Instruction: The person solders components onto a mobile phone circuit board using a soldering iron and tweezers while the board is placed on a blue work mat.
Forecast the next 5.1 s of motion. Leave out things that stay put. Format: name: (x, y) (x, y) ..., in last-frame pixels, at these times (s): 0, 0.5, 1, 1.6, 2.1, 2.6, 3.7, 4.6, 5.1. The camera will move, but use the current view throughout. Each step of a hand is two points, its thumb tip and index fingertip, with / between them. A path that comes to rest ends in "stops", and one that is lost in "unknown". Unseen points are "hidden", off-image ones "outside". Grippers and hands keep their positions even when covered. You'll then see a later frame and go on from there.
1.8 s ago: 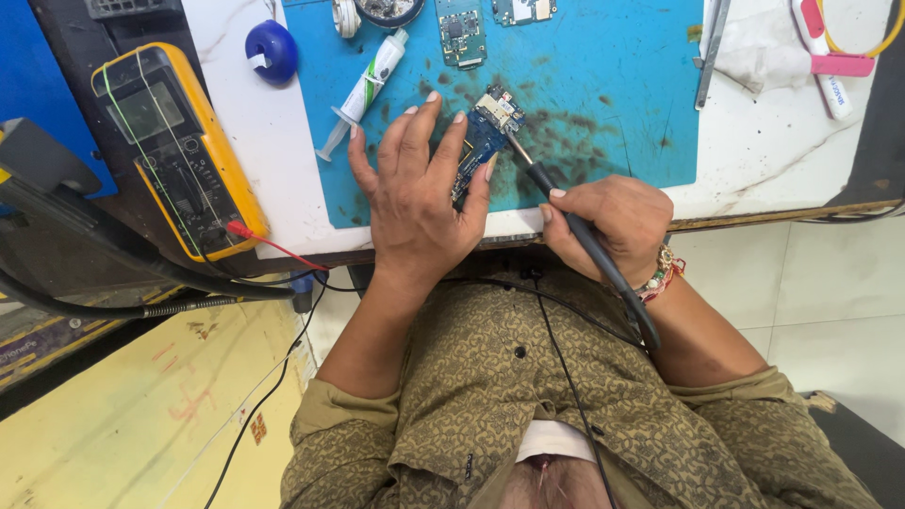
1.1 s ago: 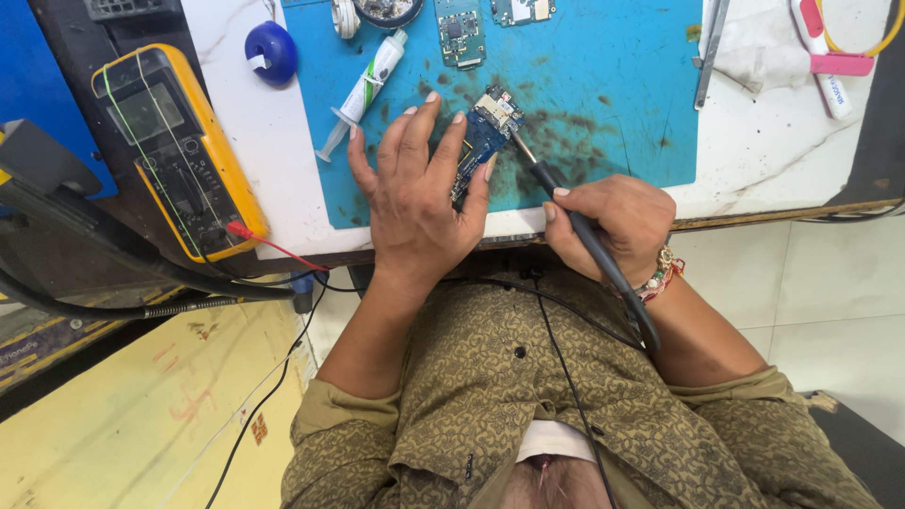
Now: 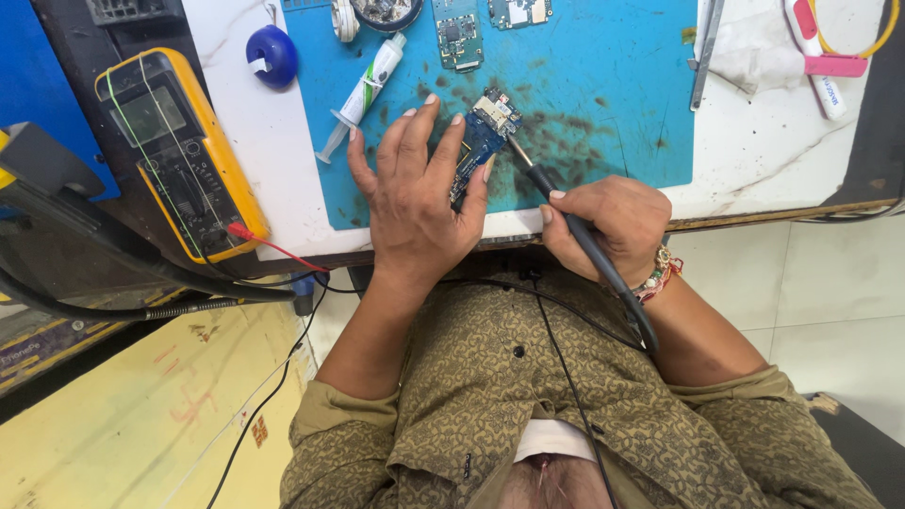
black soldering iron: (574, 223) (575, 223) (578, 225) (580, 225) (582, 227) (603, 213) (656, 192) (634, 233) (603, 218)
right hand: (549, 205)/(562, 200) (552, 205)/(564, 202) (555, 204)/(568, 203) (559, 205)/(571, 207) (562, 205)/(575, 206) (577, 185)/(586, 166) (621, 153)/(622, 163) (594, 198)/(600, 187) (561, 181)/(577, 169)

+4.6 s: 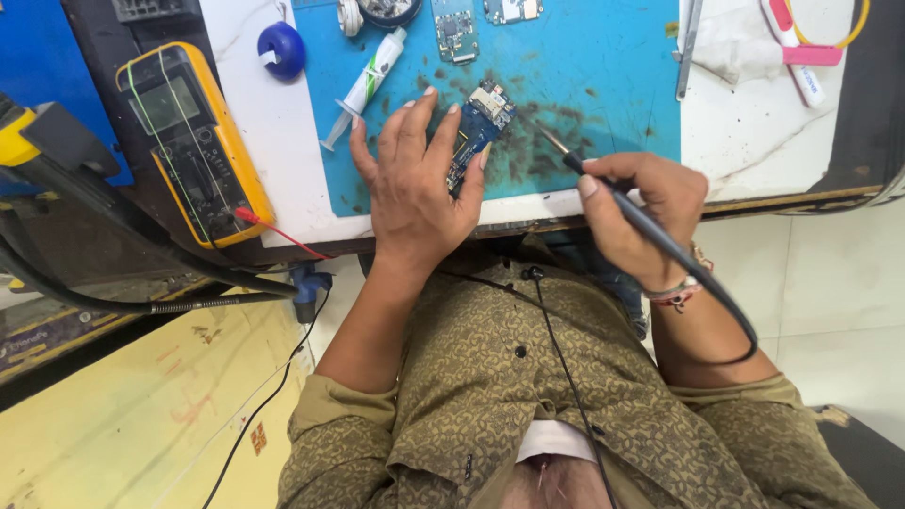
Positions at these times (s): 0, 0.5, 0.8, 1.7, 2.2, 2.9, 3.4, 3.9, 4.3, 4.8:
black soldering iron: (626, 208) (597, 194) (592, 198) (587, 203) stops
left hand: (482, 158)/(453, 111) (484, 160)/(464, 119) (482, 160)/(467, 123) (482, 162)/(472, 126) (482, 162)/(479, 137) unknown
right hand: (588, 175)/(593, 165) (557, 160)/(571, 147) (556, 164)/(571, 156) (550, 169)/(566, 161) stops

